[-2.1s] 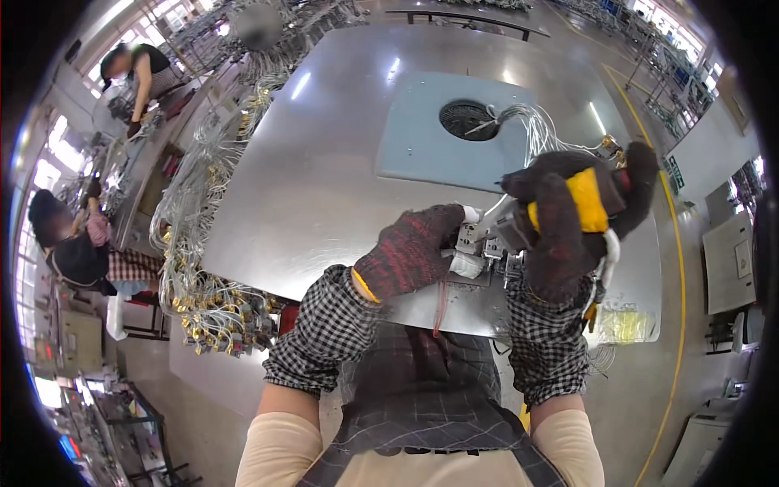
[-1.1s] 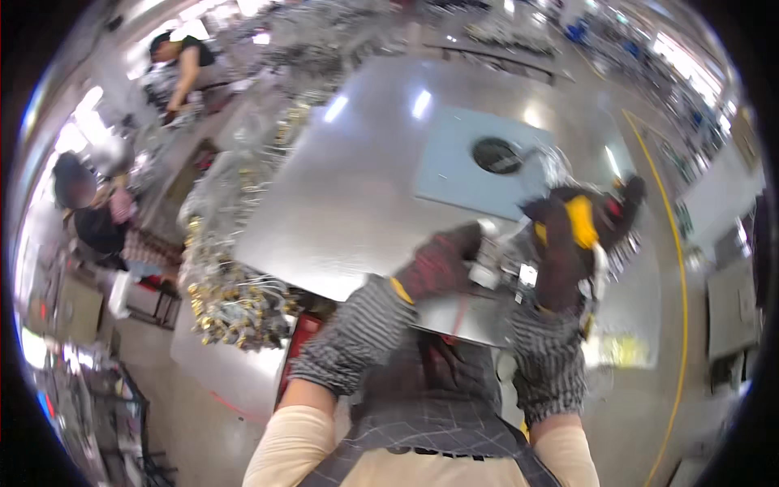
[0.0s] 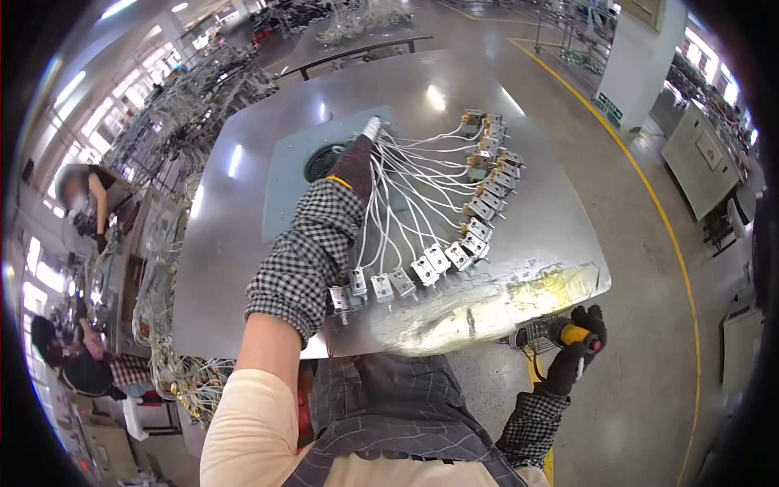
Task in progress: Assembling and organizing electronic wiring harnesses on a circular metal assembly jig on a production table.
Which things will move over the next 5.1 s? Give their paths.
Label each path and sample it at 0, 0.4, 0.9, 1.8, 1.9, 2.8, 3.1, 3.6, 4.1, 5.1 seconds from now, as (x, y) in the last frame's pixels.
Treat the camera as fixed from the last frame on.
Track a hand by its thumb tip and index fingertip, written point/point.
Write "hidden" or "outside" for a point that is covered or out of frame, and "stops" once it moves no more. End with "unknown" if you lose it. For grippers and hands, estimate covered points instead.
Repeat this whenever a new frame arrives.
yellow and black electric screwdriver: (562, 332) (550, 332) (545, 330) (523, 318) (566, 335) hidden hidden (558, 332) (558, 332) hidden
fanned bundle of silver wires with brass switches: (432, 207) (428, 205) (181, 390) (179, 387) (179, 387) (179, 387) (179, 387) hidden hidden hidden
left hand: (401, 99)/(404, 101) (421, 31)/(432, 36) (57, 400)/(47, 362) (115, 417)/(112, 428) (169, 337)/(154, 343) (202, 295)/(189, 285) (208, 295)/(186, 283) (378, 184)/(366, 145) (465, 150)/(457, 126) (464, 155)/(443, 141)
right hand: (591, 346)/(598, 312) (559, 336)/(577, 311) (571, 321)/(576, 304) (544, 302)/(532, 303) (590, 320)/(582, 316) (494, 276)/(504, 253) (493, 285)/(502, 251) (480, 292)/(501, 266) (580, 400)/(582, 397) (645, 267)/(643, 270)

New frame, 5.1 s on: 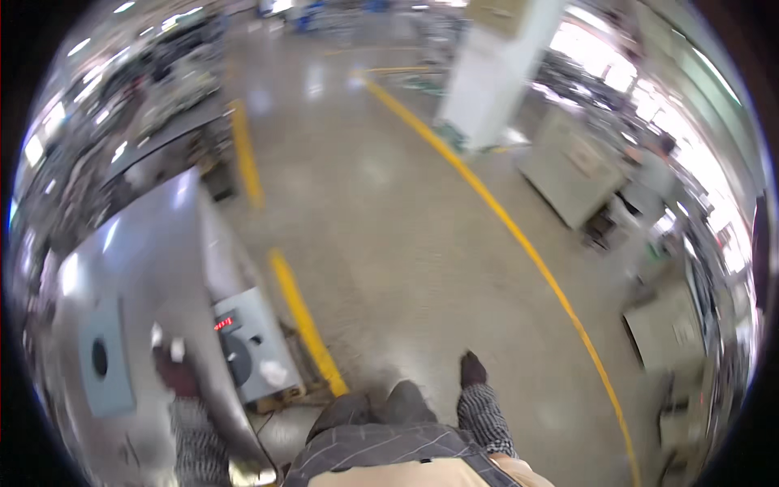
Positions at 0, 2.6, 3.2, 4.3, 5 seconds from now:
bundle of silver wires with brass switches: hidden (153, 113) (152, 117) (131, 186) (166, 163)
large bundle of silver wires with brass switches: hidden (186, 83) (187, 89) (161, 103) (150, 132)
left hand: (173, 341)/(156, 329) (115, 217)/(112, 222) (141, 88)/(141, 92) (116, 184)/(117, 182) (162, 120)/(157, 129)
right hand: (464, 358)/(467, 355) (199, 70)/(212, 68) (197, 55)/(200, 61) (168, 75)/(167, 78) (138, 116)/(138, 118)

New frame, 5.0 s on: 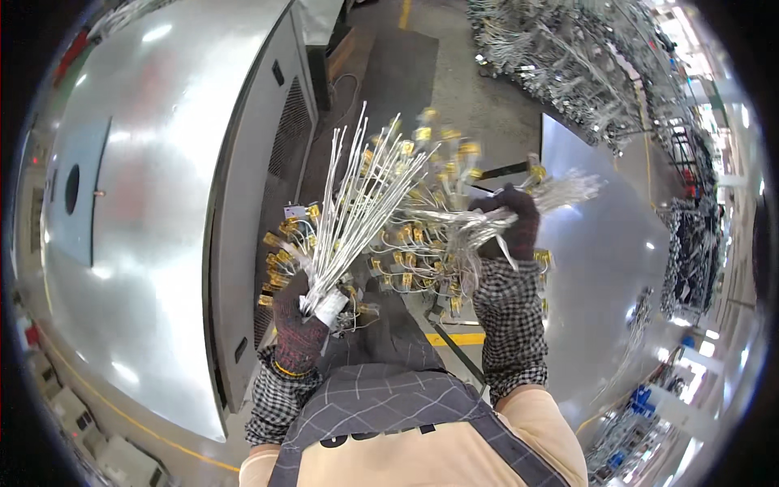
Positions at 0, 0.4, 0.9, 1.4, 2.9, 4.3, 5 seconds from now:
bundle of silver wires with brass switches: (326, 243) (328, 271) (373, 263) (360, 241) (417, 297) (376, 343) (376, 321)
large bundle of silver wires with brass switches: (450, 219) (384, 177) (378, 176) (381, 167) stops
left hand: (335, 295)/(329, 269) (335, 324)/(325, 311) (386, 309)/(378, 295) (375, 253)/(373, 250) (377, 306)/(385, 279) (405, 374)/(404, 367) (410, 368)/(410, 364)
right hand: (510, 194)/(508, 193) (393, 178)/(391, 182) (407, 173)/(405, 175) (410, 216)/(402, 210) (452, 318)/(436, 312) (404, 386)/(399, 392) (391, 369)/(387, 366)

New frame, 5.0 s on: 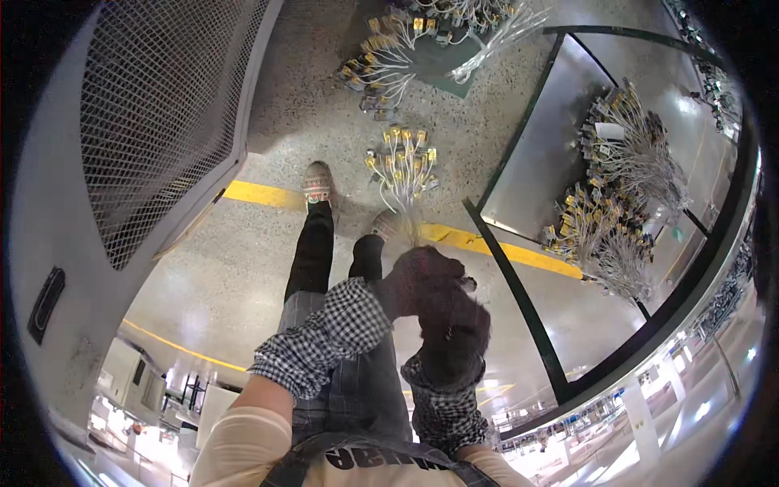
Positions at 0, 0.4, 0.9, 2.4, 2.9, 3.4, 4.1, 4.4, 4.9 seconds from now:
bundle of silver wires with brass switches: (404, 183) (404, 167) (435, 164) hidden hidden hidden hidden hidden hidden
left hand: (453, 282)/(453, 275) (456, 273)/(461, 257) (477, 236)/(486, 222) unknown
right hand: (430, 295)/(424, 290) (441, 277)/(443, 258) (471, 246)/(470, 230) unknown

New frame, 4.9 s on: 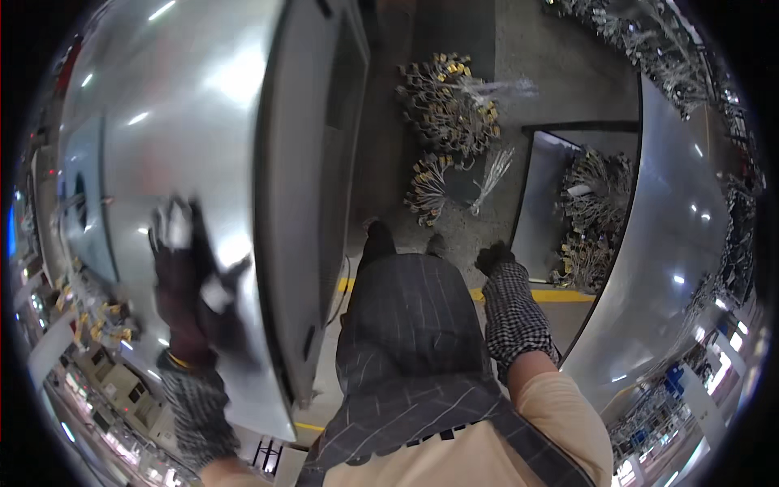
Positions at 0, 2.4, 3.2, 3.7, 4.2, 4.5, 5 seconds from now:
bundle of silver wires with brass switches: hidden outside (63, 375) hidden hidden hidden (61, 408)

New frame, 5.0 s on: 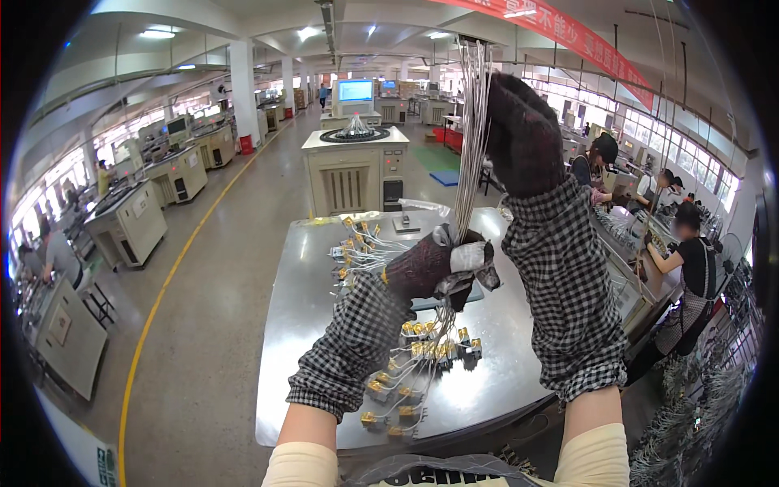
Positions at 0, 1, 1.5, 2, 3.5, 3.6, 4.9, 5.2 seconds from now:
bundle of silver wires with brass switches: (438, 329) (472, 323) (473, 350) (474, 376) (507, 319) (505, 319) hidden hidden
large bundle of silver wires with brass switches: (517, 460) (517, 460) (517, 460) (517, 460) (517, 460) (517, 460) (517, 460) (543, 482)
left hand: (476, 253)/(484, 264) (538, 238)/(532, 232) (541, 263)/(542, 258) (505, 300)/(501, 305) (373, 297)/(376, 272) (381, 305)/(386, 280) (456, 410)/(474, 372) (456, 407)/(479, 367)
right hand: (484, 109)/(484, 86) outside/(510, 31) unknown

